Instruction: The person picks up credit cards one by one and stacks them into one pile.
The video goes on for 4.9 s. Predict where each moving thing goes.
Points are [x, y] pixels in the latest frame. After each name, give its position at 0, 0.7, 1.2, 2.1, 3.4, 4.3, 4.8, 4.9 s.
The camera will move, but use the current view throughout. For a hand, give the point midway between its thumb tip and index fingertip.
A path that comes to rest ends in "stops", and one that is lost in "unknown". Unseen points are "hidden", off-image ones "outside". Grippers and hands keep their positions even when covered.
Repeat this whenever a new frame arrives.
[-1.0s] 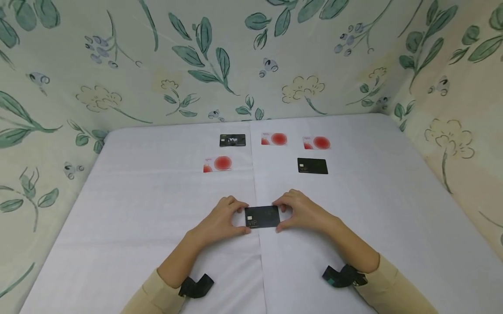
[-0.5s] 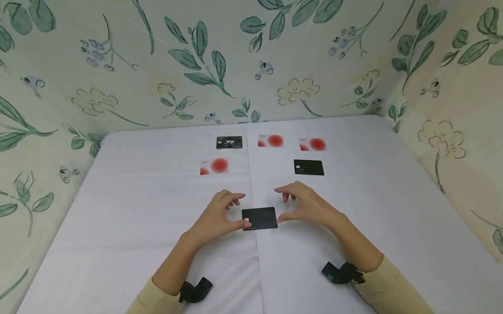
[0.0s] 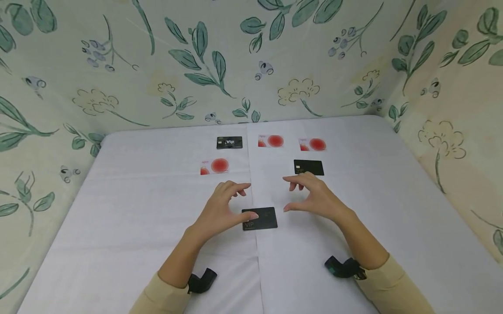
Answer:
left hand: [257, 202] [272, 191] [292, 183] [309, 168] [303, 167] stops
right hand: [289, 197] [303, 183] [315, 174] [327, 166] [322, 167] [324, 171] stops

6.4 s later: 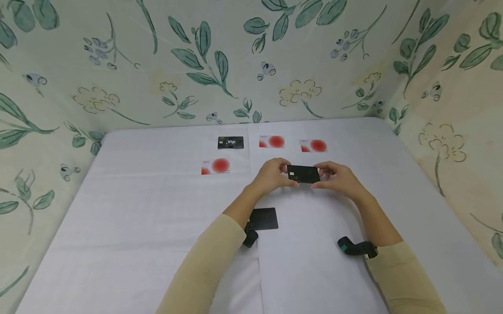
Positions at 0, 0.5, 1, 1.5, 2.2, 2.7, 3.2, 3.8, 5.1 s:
black card with gold lettering: [303, 174] [297, 174] [285, 175] [274, 183] [263, 201] [260, 206] [260, 213] [260, 217] [260, 218]
left hand: [299, 175] [291, 175] [279, 177] [266, 186] [255, 204] [252, 210] [251, 217] [251, 222] [251, 222]
right hand: [317, 177] [312, 178] [301, 179] [290, 188] [280, 204] [279, 209] [278, 216] [277, 221] [277, 221]

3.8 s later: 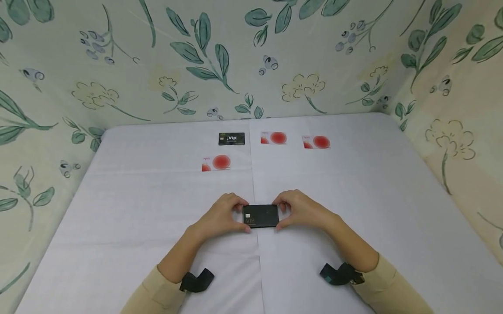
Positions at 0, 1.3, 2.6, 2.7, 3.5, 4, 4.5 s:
left hand: [252, 220] [252, 221] [237, 189] [235, 185] [217, 166] [212, 162] [208, 162]
right hand: [278, 220] [279, 220] [272, 199] [270, 196] [256, 170] [249, 160] [241, 157]

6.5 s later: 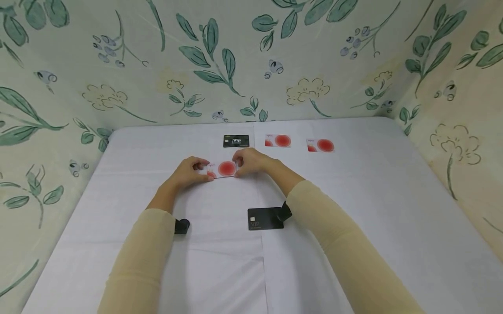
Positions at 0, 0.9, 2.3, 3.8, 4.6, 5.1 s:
white card with red circle: [222, 170] [228, 171] [246, 174] [265, 195] [266, 209] [267, 214]
left hand: [214, 171] [220, 173] [236, 176] [252, 198] [254, 212] [255, 217]
right hand: [237, 169] [245, 172] [267, 175] [289, 197] [290, 212] [289, 215]

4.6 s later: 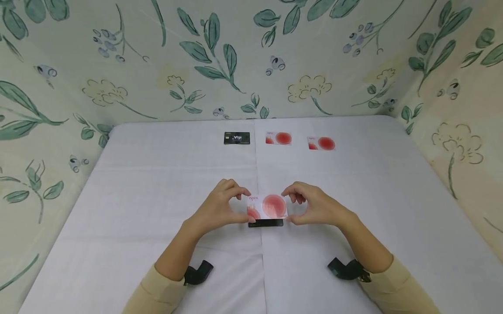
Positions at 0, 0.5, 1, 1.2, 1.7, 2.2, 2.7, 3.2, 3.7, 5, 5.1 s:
left hand: [255, 209] [255, 214] [255, 217] [254, 218] [254, 218] [254, 219] [255, 218] [254, 210] [250, 196] [235, 160] [233, 158]
right hand: [290, 210] [289, 213] [287, 216] [286, 217] [285, 217] [285, 218] [285, 217] [285, 208] [282, 199] [263, 159] [262, 155]

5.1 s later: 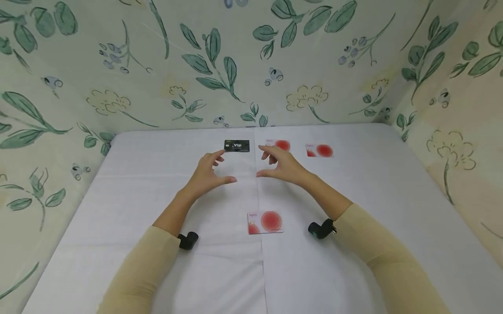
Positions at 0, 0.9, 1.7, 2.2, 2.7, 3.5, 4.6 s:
black card with white VIP logo: [237, 146] [237, 146] [236, 146] [237, 150] [237, 153] [237, 159] [239, 162]
left hand: [233, 165] [225, 154] [234, 152] [234, 155] [233, 158] [231, 159] [228, 163]
right hand: [261, 162] [254, 148] [248, 152] [249, 154] [250, 157] stops

